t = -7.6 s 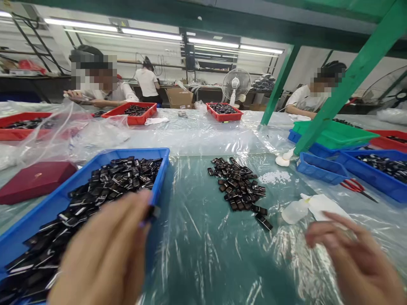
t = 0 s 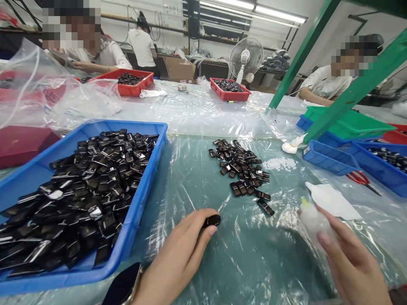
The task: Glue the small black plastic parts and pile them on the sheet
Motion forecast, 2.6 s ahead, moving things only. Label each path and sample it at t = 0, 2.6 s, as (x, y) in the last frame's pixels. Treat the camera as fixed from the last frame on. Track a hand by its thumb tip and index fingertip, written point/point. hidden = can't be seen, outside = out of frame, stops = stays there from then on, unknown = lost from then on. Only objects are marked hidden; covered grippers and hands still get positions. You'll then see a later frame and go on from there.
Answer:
translucent glue bottle with yellow nozzle: (315, 223) (291, 191)
left hand: (214, 228)/(221, 217) (143, 189)/(138, 151)
right hand: (316, 232)/(312, 212) (322, 213)/(339, 204)

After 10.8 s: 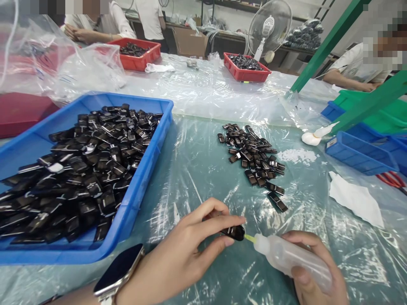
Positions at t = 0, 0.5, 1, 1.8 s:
translucent glue bottle with yellow nozzle: hidden hidden (334, 228) (317, 214)
small black plastic part: (234, 231) (234, 232) (209, 200) (216, 210)
left hand: (228, 237)/(252, 220) (228, 237)/(253, 222) (215, 208)/(220, 195) (218, 217)/(227, 209)

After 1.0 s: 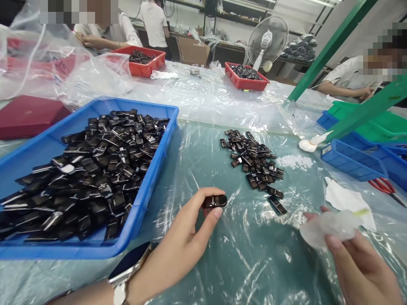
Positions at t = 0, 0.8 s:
translucent glue bottle with yellow nozzle: (331, 228) (315, 214)
small black plastic part: (215, 202) (221, 212)
left hand: (221, 209)/(225, 197) (223, 218)/(231, 210)
right hand: (320, 233)/(314, 219) (235, 243)/(228, 246)

